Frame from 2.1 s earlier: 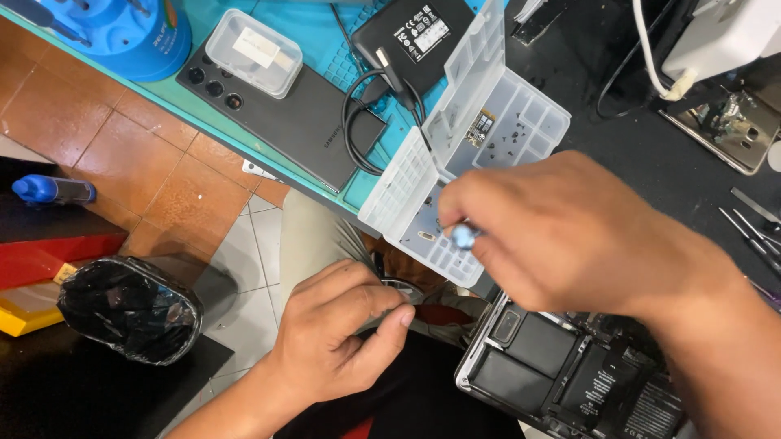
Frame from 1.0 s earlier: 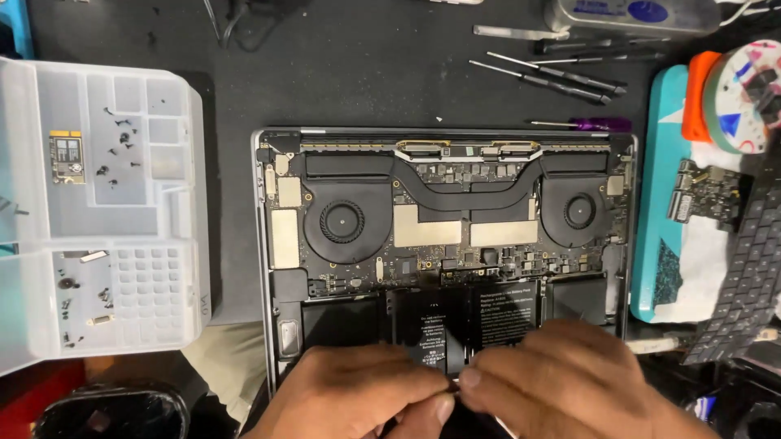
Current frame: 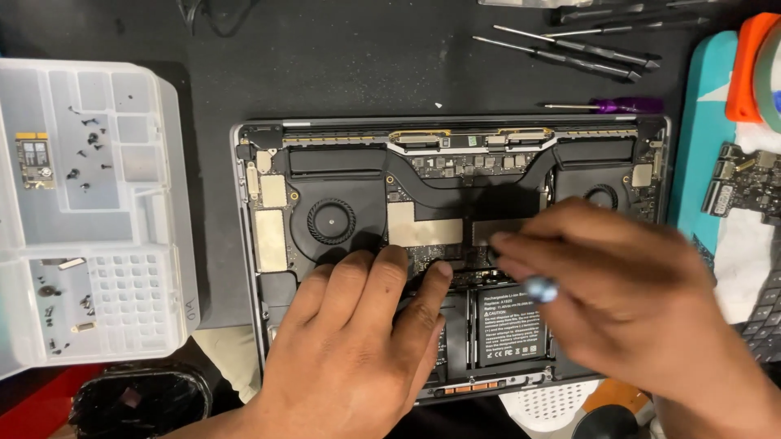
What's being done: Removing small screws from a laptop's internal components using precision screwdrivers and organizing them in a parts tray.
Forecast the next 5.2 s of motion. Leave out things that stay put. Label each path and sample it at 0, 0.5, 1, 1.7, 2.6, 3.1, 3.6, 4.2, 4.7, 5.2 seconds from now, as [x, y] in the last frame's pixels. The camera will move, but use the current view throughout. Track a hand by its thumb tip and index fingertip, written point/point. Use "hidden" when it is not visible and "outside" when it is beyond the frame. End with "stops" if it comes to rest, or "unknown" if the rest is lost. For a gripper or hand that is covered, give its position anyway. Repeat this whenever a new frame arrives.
light blue precision screwdriver: [537, 288] [637, 275] [485, 290] [528, 256] [502, 251] [500, 249] [556, 206] [522, 144] [415, 170] [285, 202]
left hand: [442, 311]/[441, 261] [444, 317]/[447, 268] [437, 316]/[434, 271] [441, 307]/[443, 264] [444, 332]/[434, 289] [438, 323]/[435, 285] [457, 315]/[444, 262] [405, 319]/[399, 275] [452, 320]/[473, 263] [443, 297]/[461, 274]
right hand: [528, 268]/[502, 244] [579, 261]/[576, 220] [472, 273]/[463, 253] [493, 252]/[488, 233] [458, 262]/[475, 253] [454, 260]/[474, 251] [519, 222]/[512, 199] [490, 175]/[482, 149] unknown

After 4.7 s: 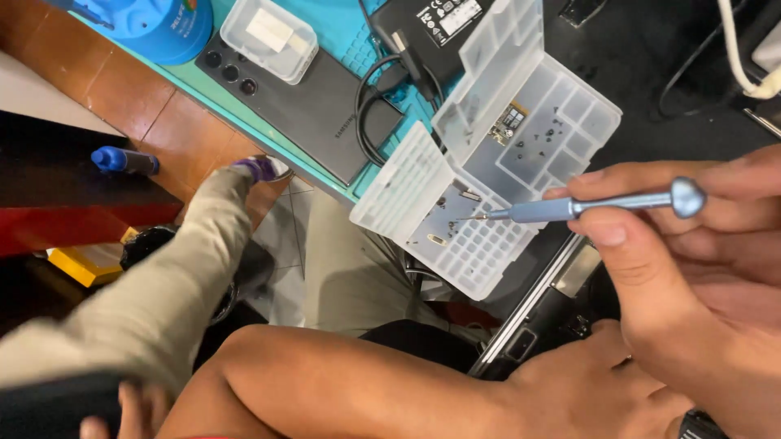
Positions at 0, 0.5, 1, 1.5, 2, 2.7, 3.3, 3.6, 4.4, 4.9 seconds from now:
light blue precision screwdriver: [736, 314] [645, 274] [526, 224] outside outside outside outside stops
left hand: outside/[708, 407] [666, 416]/[689, 407] [669, 434]/[703, 408] [666, 427]/[673, 386] outside/[699, 393] outside/[700, 400] outside/[702, 405] outside/[710, 408] outside/[701, 398] outside/[701, 399]

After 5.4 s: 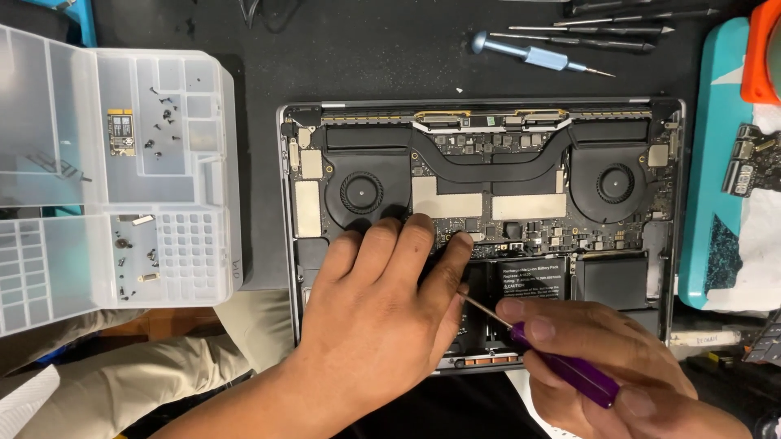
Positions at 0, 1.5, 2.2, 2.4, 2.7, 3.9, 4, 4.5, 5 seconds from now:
purple precision screwdriver: [541, 348] [550, 312] [536, 315] [543, 318] [556, 315] [560, 322] [560, 320] [568, 319] [573, 253]
left hand: [462, 288]/[462, 236] [474, 322]/[464, 237] [471, 315]/[466, 235] [468, 314]/[464, 236] [468, 312]/[463, 238] [472, 278]/[466, 231] [472, 279]/[466, 232] [476, 292]/[464, 234] [475, 291]/[466, 233]
right hand: [593, 401]/[568, 349] [550, 319]/[602, 331] [538, 332]/[593, 320] [550, 333]/[527, 322] [569, 318]/[545, 297] [568, 308]/[554, 303] [570, 304]/[551, 300] [569, 310]/[558, 302] [559, 259]/[658, 253]

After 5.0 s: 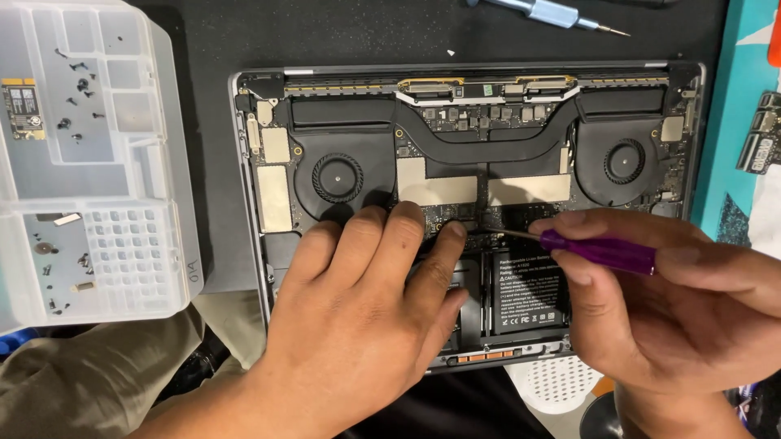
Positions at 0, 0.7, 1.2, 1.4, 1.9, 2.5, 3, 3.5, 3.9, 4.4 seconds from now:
purple precision screwdriver: [574, 246] [553, 241] [535, 233] [532, 237] [539, 237] [542, 237] [528, 244] [529, 248] [538, 248] [528, 248]
right hand: [557, 252]/[675, 249] [559, 266]/[625, 247] [525, 259]/[571, 223] [528, 253]/[604, 240] [529, 263]/[613, 245] [538, 259]/[610, 233] [542, 273]/[577, 258] [559, 290]/[567, 271] [594, 274]/[498, 219] [510, 285]/[578, 266]

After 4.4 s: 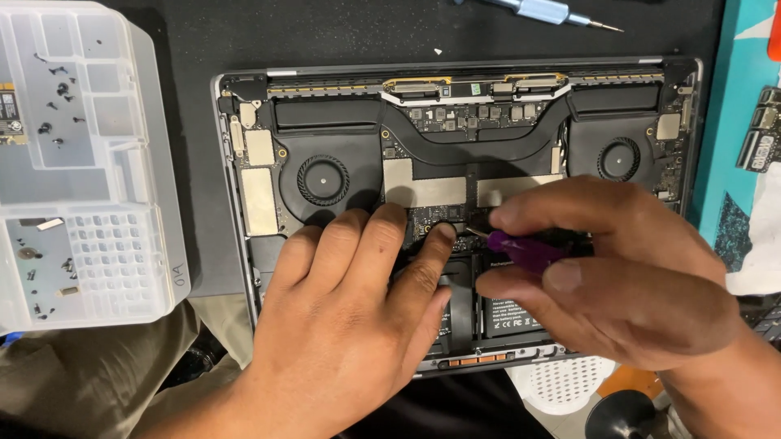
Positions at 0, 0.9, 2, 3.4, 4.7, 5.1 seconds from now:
purple precision screwdriver: [515, 248] [531, 244] [528, 252] [533, 250] [526, 268] [529, 265]
right hand: [498, 286]/[563, 266] [598, 273]/[565, 250] [591, 274]/[541, 252] [513, 283]/[564, 272] [543, 309]/[545, 296] [538, 297]/[560, 293]

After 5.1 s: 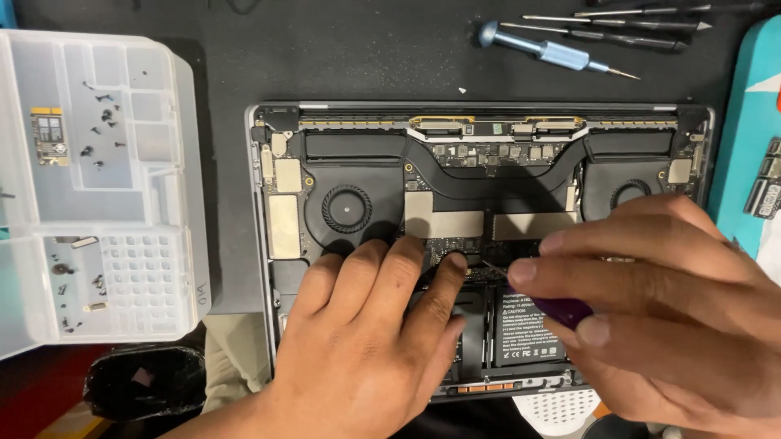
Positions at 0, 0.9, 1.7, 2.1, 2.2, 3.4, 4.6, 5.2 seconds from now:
purple precision screwdriver: [550, 304] [630, 220] [592, 229] [418, 318] [354, 330] [45, 256] [80, 249] [68, 253]
left hand: [462, 316]/[454, 258] [410, 296]/[419, 285] [333, 426]/[317, 363] outside/[204, 438] outside/[180, 430] [43, 391]/[49, 380] [34, 387]/[28, 377] [37, 385]/[20, 420]
right hand: [557, 335]/[582, 336] [640, 198]/[665, 241] [647, 249]/[683, 209] [467, 318]/[446, 281] [401, 322]/[377, 281] [79, 253]/[41, 216] [94, 242]/[71, 198] [102, 247]/[52, 207]

